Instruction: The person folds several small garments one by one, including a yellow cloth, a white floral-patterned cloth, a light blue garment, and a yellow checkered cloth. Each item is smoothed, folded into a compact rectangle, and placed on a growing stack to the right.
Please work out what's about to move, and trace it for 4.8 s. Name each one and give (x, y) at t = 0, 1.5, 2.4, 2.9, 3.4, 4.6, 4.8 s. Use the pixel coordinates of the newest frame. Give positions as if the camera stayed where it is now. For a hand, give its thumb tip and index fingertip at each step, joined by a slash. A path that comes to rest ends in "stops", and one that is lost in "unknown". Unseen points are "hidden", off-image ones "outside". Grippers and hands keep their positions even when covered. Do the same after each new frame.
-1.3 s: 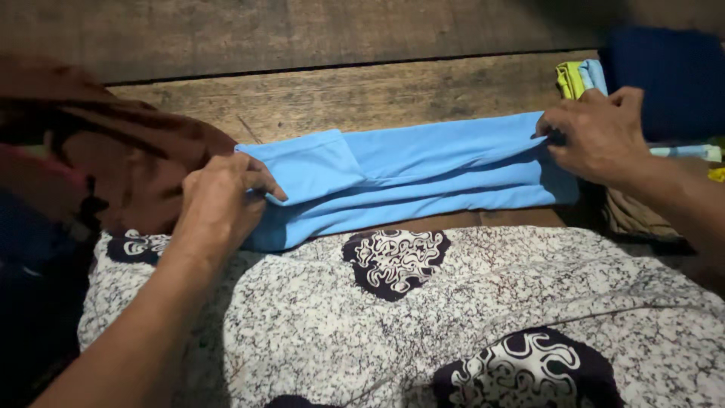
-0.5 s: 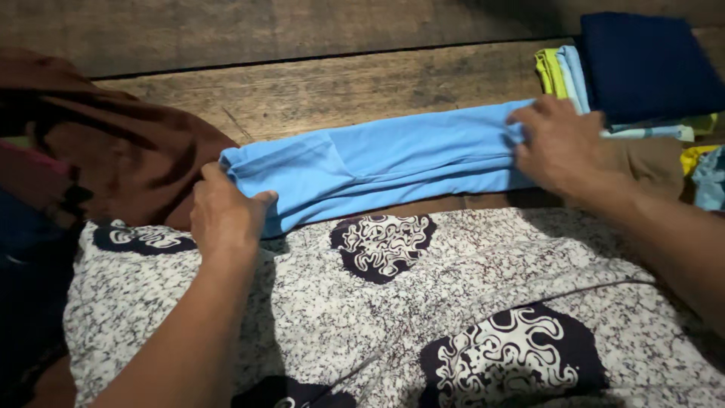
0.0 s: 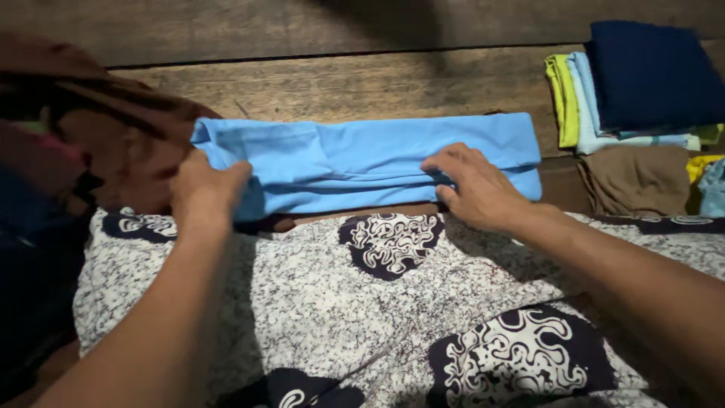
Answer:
light blue garment: (368, 163) (413, 161) (431, 135) (462, 157) (465, 149) (468, 174) (529, 147)
left hand: (246, 169)/(217, 163) (321, 194)/(318, 160) (445, 199)/(436, 150) (403, 208)/(402, 181) (406, 217)/(423, 176) (408, 223)/(412, 185) (394, 200)/(400, 172)
right hand: (442, 191)/(428, 167) (353, 197)/(344, 155) (432, 137)/(422, 138) (501, 152)/(501, 139) (432, 175)/(425, 137) (482, 163)/(474, 159) (526, 133)/(541, 119)

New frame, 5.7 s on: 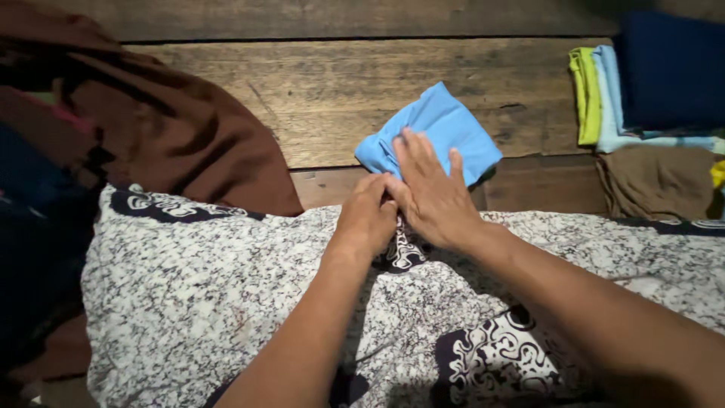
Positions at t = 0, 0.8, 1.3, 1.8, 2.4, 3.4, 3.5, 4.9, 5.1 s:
light blue garment: (431, 138) (428, 133) (510, 132) (681, 160) outside outside stops
left hand: (391, 200)/(388, 174) (373, 149)/(394, 158) (464, 129)/(478, 146) (720, 165)/(705, 140) outside (615, 155)/(606, 122) (585, 153)/(577, 120) outside outside
right hand: (391, 181)/(401, 137) (414, 184)/(416, 132) (616, 125)/(588, 104) outside outside outside outside outside outside

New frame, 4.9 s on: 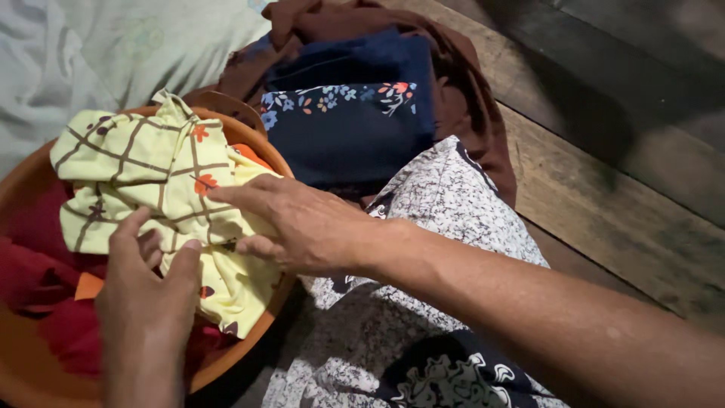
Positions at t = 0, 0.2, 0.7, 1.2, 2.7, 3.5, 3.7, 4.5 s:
yellow checkered shorts: (170, 187) (172, 188) (165, 185) (345, 122) outside outside outside (638, 257)
left hand: (197, 240)/(145, 207) (204, 247)/(163, 217) (178, 225)/(169, 217) (379, 164)/(345, 117) (717, 134)/outside (681, 312)/(683, 257) (625, 258)/(613, 242) (554, 246)/(543, 230)
right hand: (236, 251)/(208, 191) (234, 233)/(219, 188) (235, 237)/(229, 181) (389, 101)/(356, 68) outside outside outside (699, 352)/(703, 346)

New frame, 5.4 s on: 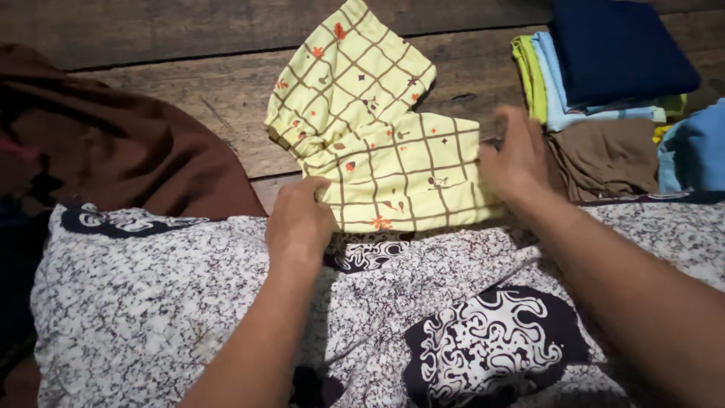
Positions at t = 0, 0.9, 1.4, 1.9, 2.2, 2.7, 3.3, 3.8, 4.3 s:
yellow checkered shorts: (374, 136) (366, 138) (374, 166) (371, 167) (367, 156) (371, 150) (375, 161) (373, 140) (368, 129)
left hand: (319, 203)/(325, 179) (313, 209)/(315, 185) (310, 220)/(310, 205) (311, 216)/(316, 188) (309, 214)/(315, 185) (304, 212)/(313, 182) (302, 210)/(311, 186) (314, 202)/(323, 188) (311, 168)/(307, 165)
right hand: (477, 146)/(494, 108) (410, 187)/(399, 159) (436, 241)/(449, 251) (415, 184)/(428, 192) (348, 195)/(334, 157) (330, 171)/(319, 143) (403, 152)/(409, 144) (408, 124)/(409, 124) (388, 229)/(389, 186)

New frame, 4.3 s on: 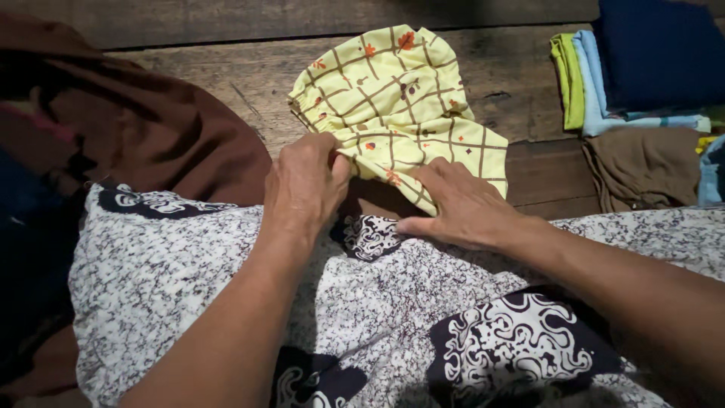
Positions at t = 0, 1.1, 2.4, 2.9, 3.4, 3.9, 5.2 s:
yellow checkered shorts: (399, 119) (399, 155) (394, 158) (387, 158) (396, 154) (385, 153) (394, 170)
left hand: (341, 155)/(336, 153) (308, 168)/(304, 159) (337, 200)/(333, 203) (320, 202)/(327, 179) (322, 201)/(332, 168) (303, 169)/(279, 137) (333, 175)/(319, 159)
right hand: (412, 222)/(414, 179) (410, 95)/(407, 91) (468, 175)/(455, 169) (385, 168)/(376, 132) (350, 187)/(340, 148) (392, 174)/(380, 144) (431, 199)/(429, 192)

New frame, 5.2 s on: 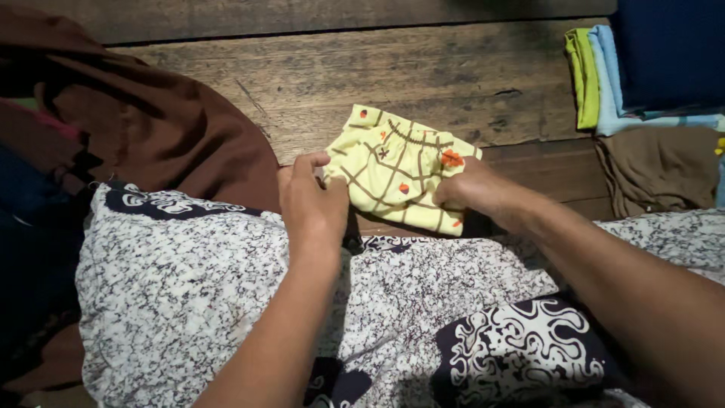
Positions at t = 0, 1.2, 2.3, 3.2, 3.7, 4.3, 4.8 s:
yellow checkered shorts: (399, 172) (396, 161) outside outside outside outside outside
left hand: (337, 177)/(323, 161) (376, 209)/(375, 174) (634, 127)/(605, 94) outside outside/(717, 164) (612, 169)/(594, 140) (430, 185)/(419, 185)
right hand: (435, 202)/(434, 195) (412, 164)/(400, 142) outside outside outside outside (424, 181)/(416, 165)

